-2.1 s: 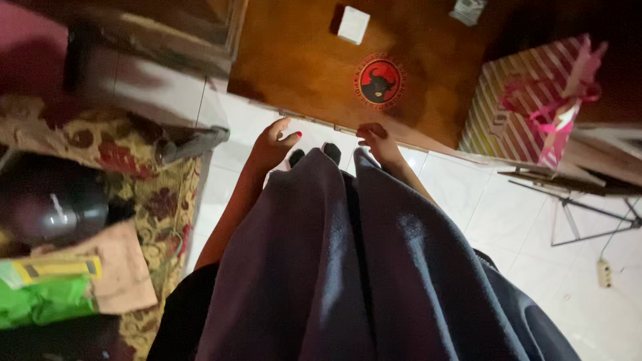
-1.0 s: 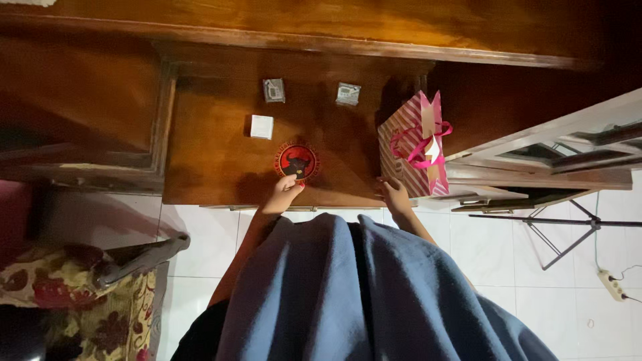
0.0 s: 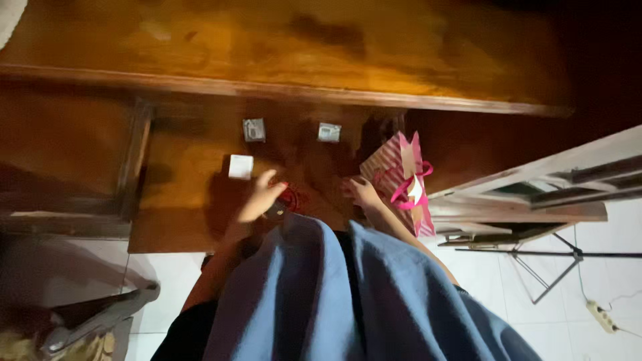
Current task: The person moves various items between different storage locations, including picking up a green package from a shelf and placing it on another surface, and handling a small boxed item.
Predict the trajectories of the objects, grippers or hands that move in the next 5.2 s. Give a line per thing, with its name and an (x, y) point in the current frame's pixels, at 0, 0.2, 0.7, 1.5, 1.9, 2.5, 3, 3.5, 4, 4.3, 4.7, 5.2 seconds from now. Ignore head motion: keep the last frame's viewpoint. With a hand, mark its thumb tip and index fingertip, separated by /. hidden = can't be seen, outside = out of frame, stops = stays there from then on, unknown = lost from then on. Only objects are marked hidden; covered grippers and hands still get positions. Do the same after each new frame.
small gray and white timer box: (329, 132) (329, 132) (332, 126) (321, 189) (328, 170) (371, 183) (421, 204) (447, 263) outside outside outside outside
left hand: (280, 179)/(279, 168) (304, 172)/(294, 156) (281, 188)/(276, 176) (287, 187)/(285, 180) (297, 185)/(297, 181) (366, 191)/(366, 176) (415, 211)/(417, 202) (444, 267)/(440, 265) outside outside outside outside
right hand: (347, 168)/(345, 169) (356, 170)/(351, 171) (323, 140)/(335, 132) (337, 163)/(346, 152) (326, 172)/(337, 159) (373, 196)/(375, 182) (421, 223)/(424, 206) (445, 277)/(440, 265) outside outside outside outside

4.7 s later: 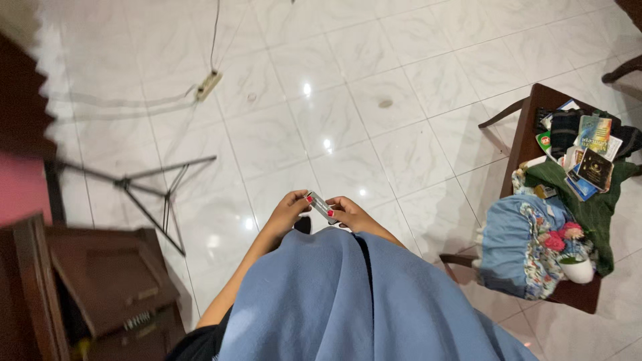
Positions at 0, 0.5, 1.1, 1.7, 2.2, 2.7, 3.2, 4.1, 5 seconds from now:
small gray and white timer box: (321, 207) (417, 114) (463, 26) outside outside outside outside outside outside
left hand: (308, 198)/(309, 191) (419, 99)/(410, 99) (463, 10)/(456, 16) outside outside outside outside outside outside
right hand: (329, 210)/(325, 200) (424, 123)/(416, 123) (481, 22)/(472, 25) outside outside outside outside outside outside

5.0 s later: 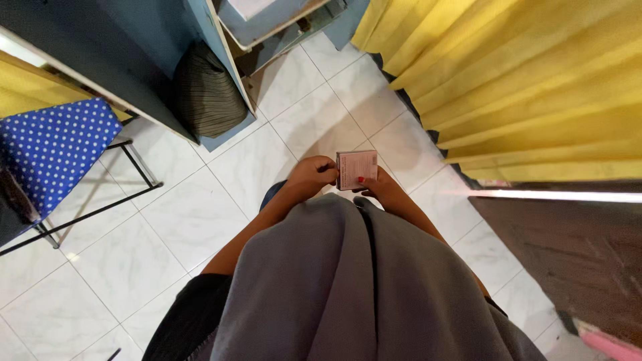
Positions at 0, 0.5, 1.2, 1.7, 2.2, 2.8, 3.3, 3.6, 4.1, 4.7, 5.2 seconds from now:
small gray and white timer box: (356, 170) (339, 28) outside outside outside outside hidden hidden hidden hidden hidden
left hand: (335, 173)/(336, 176) (315, 13)/(318, 18) outside outside outside (352, 102)/(334, 105) (373, 215)/(359, 226) (339, 247)/(329, 258) (335, 306)/(329, 317) outside outside
right hand: (362, 176)/(358, 171) (342, 28)/(338, 33) outside outside outside (362, 61)/(350, 59) (351, 173)/(337, 175) (313, 175)/(301, 177) (272, 254)/(264, 255) outside outside

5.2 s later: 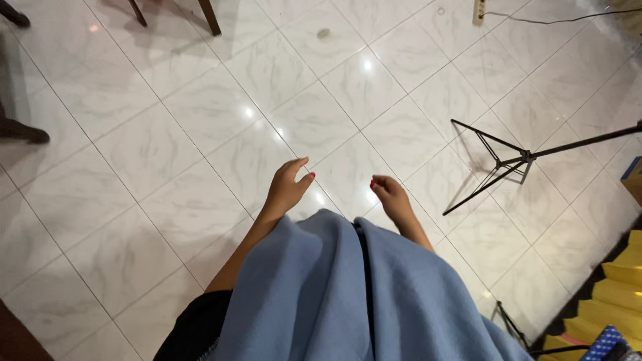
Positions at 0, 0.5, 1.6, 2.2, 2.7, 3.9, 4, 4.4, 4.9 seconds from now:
left hand: (312, 173)/(307, 157) (258, 82)/(249, 79) outside outside outside outside outside outside outside
right hand: (375, 183)/(375, 176) (326, 73)/(326, 72) outside outside outside outside outside outside outside

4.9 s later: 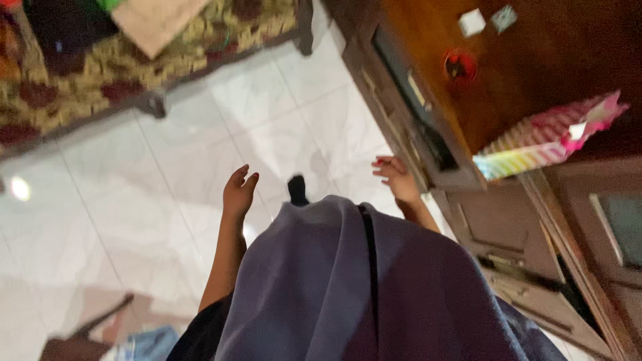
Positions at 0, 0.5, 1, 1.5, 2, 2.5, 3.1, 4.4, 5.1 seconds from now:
small white-backed box with colorful front: (471, 22) (471, 22) (471, 22) (471, 22) (471, 22) (471, 22) (447, 45) (516, 27) (471, 252)
left hand: (257, 174)/(247, 166) (335, 45)/(329, 35) outside outside outside outside/(415, 1) (418, 3)/(413, 7) (496, 22)/(510, 32) (503, 242)/(505, 253)
right hand: (381, 166)/(377, 159) (406, 85)/(400, 87) (443, 23)/(439, 28) (456, 28)/(449, 32) (453, 32)/(470, 35) (450, 23)/(474, 12) (433, 46)/(455, 37) outside (467, 248)/(467, 252)

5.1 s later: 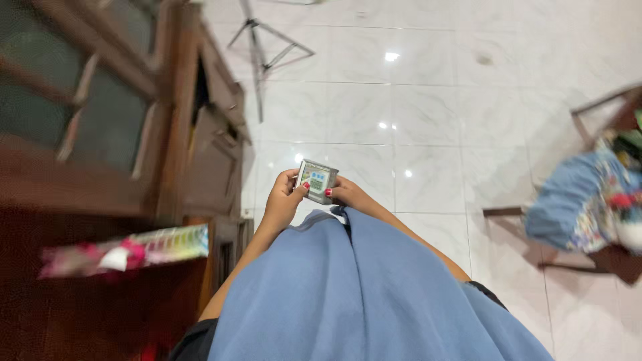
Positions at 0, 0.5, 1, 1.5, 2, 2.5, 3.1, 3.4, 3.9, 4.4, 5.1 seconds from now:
small white-backed box with colorful front: (317, 182) (380, 114) (436, 45) (540, 9) outside outside outside outside outside outside outside
left hand: (305, 187)/(303, 174) (364, 95)/(369, 96) (425, 9)/outside outside outside outside outside outside outside outside outside
right hand: (327, 192)/(320, 183) (389, 109)/(390, 102) (444, 39)/(446, 35) (549, 7)/(548, 6) outside outside outside outside outside outside outside

